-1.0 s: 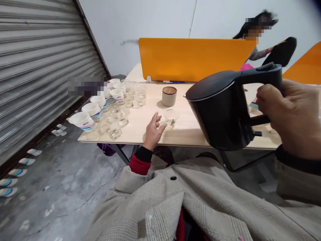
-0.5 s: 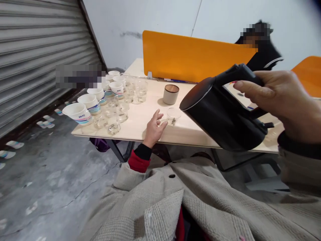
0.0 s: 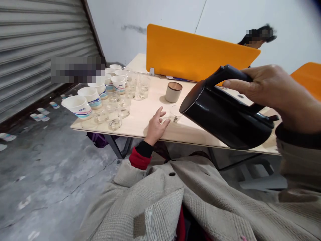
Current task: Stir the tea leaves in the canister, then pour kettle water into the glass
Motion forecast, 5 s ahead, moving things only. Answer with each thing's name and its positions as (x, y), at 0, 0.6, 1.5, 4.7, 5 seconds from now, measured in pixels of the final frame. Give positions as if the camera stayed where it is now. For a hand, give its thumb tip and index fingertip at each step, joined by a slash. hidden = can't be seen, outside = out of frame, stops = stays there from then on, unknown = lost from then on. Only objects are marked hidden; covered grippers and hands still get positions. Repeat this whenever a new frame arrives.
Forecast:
black electric kettle: hidden (224, 113) (222, 111) (215, 83) (215, 83)

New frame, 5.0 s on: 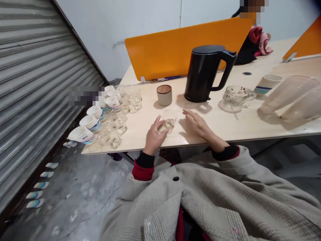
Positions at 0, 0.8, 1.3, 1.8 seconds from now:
left hand: (168, 130)/(160, 115) (163, 129)/(158, 117) (164, 129)/(160, 119) (164, 128)/(162, 122)
right hand: (187, 114)/(183, 110) (184, 123)/(185, 117) (182, 126)/(184, 117) (182, 127)/(184, 117)

